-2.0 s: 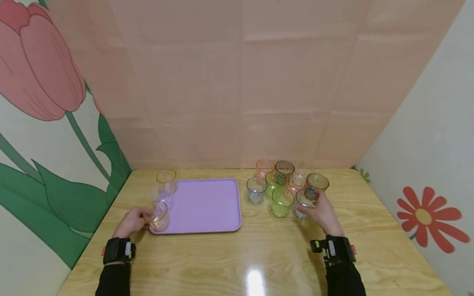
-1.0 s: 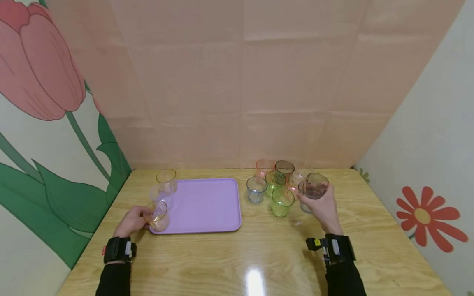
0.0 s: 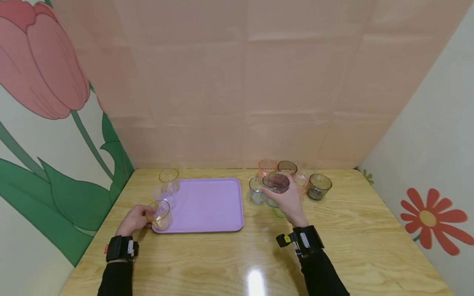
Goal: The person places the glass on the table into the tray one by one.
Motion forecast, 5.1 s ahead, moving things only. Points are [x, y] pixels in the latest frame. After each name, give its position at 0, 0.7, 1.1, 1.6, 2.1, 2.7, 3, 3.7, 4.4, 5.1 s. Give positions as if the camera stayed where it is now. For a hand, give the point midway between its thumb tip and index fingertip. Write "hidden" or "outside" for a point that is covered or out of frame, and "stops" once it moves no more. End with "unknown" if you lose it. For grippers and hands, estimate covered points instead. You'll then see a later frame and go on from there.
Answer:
blue glass: [276, 188] [236, 192] [222, 191] [206, 193] [195, 192] [194, 187] [192, 185] [190, 180] stops
right hand: [281, 182] [241, 186] [228, 187] [214, 189] [206, 189] [205, 185] [205, 184] [207, 181] [208, 184] [214, 185]

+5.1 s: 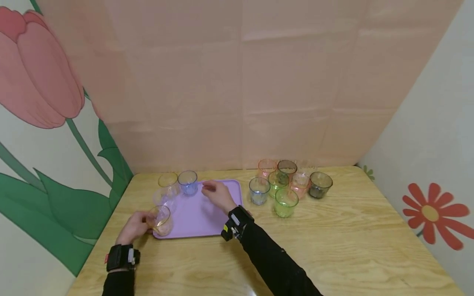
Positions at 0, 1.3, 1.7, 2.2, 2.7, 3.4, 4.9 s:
right hand: [214, 187] [250, 183] [266, 183] [284, 182] [294, 188] [294, 198] [294, 186]

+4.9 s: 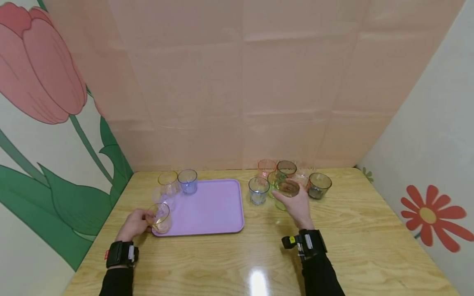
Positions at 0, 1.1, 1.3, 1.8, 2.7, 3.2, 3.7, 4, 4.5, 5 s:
green glass: [286, 196] [266, 194] [260, 195] [240, 200] [209, 205] [197, 203] [192, 202] [188, 200] [187, 200] [185, 199]
right hand: [293, 185] [272, 187] [266, 188] [245, 194] [216, 201] [205, 199] [201, 199] stops

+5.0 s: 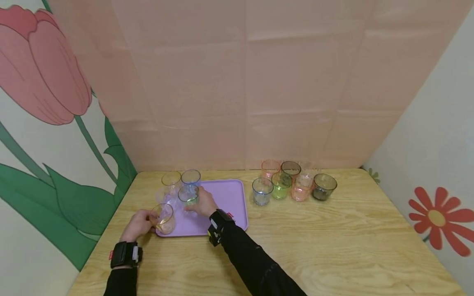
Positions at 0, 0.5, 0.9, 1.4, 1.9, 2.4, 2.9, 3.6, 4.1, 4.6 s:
right hand: [202, 199] [203, 200] [208, 203] [213, 203] [222, 199] [235, 195] [253, 190] [277, 186] stops

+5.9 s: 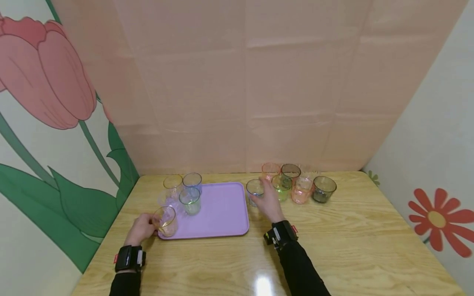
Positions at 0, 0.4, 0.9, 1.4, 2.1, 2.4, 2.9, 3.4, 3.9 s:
blue glass: [256, 192] [255, 193] [254, 192] [237, 199] [215, 211] [206, 216] [199, 219] [192, 220] [189, 221]
right hand: [267, 186] [266, 186] [263, 187] [245, 193] [222, 207] [214, 213] [208, 217] [202, 221] [200, 221]

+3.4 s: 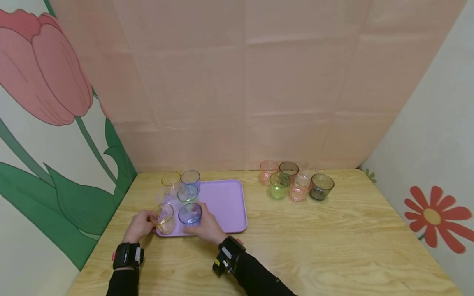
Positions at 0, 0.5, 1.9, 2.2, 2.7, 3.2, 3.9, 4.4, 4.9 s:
right hand: [201, 218] [198, 219] [213, 217] [223, 210] [239, 201] [251, 195] [277, 184] [302, 178] [331, 178]

